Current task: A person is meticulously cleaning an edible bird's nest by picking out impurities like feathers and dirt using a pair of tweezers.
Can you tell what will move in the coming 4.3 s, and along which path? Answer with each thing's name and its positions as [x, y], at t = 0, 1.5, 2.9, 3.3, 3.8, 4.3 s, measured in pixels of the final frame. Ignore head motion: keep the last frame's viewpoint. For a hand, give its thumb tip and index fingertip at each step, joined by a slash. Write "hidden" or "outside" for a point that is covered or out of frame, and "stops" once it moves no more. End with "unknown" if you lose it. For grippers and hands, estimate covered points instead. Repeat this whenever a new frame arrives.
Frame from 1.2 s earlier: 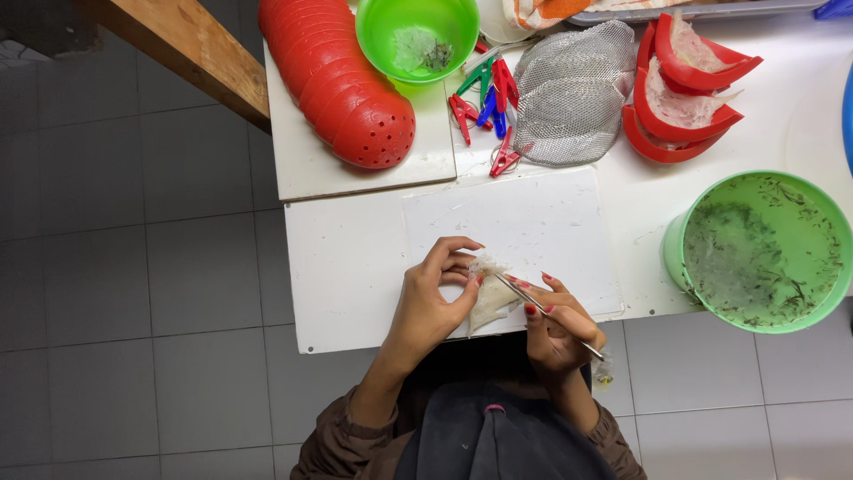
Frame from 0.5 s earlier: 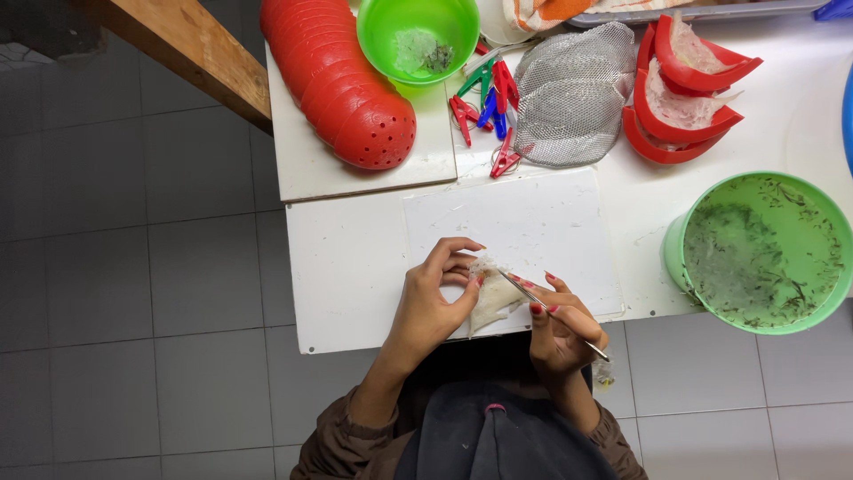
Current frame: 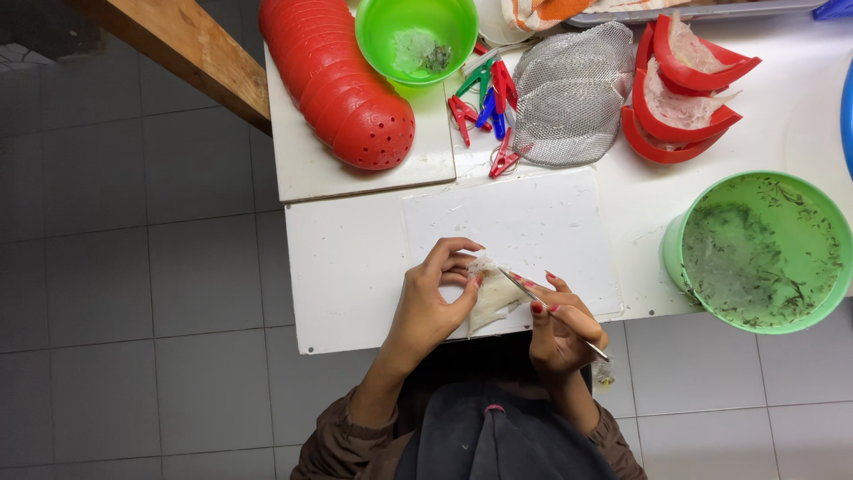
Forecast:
metal tweezers: [554, 315] [552, 312] [701, 372] [552, 317] [555, 317] [547, 314]
right hand: [531, 303]/[551, 316] [530, 300]/[549, 314] [673, 343]/[700, 365] [524, 301]/[551, 317] stops

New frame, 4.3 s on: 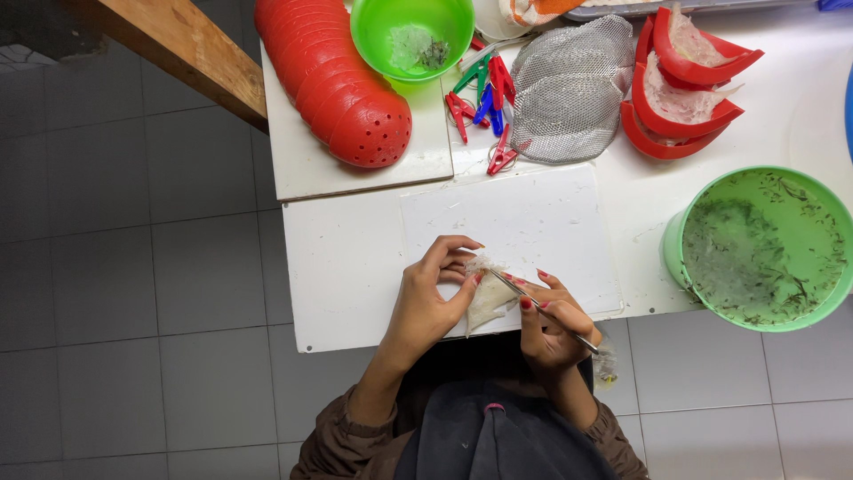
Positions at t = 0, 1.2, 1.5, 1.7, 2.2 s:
metal tweezers: [545, 312] [554, 315] [566, 316] [575, 318] [667, 349]
right hand: [523, 299]/[547, 315] [530, 302]/[554, 317] [548, 305]/[571, 320] [561, 309]/[588, 323] [640, 331]/[674, 353]

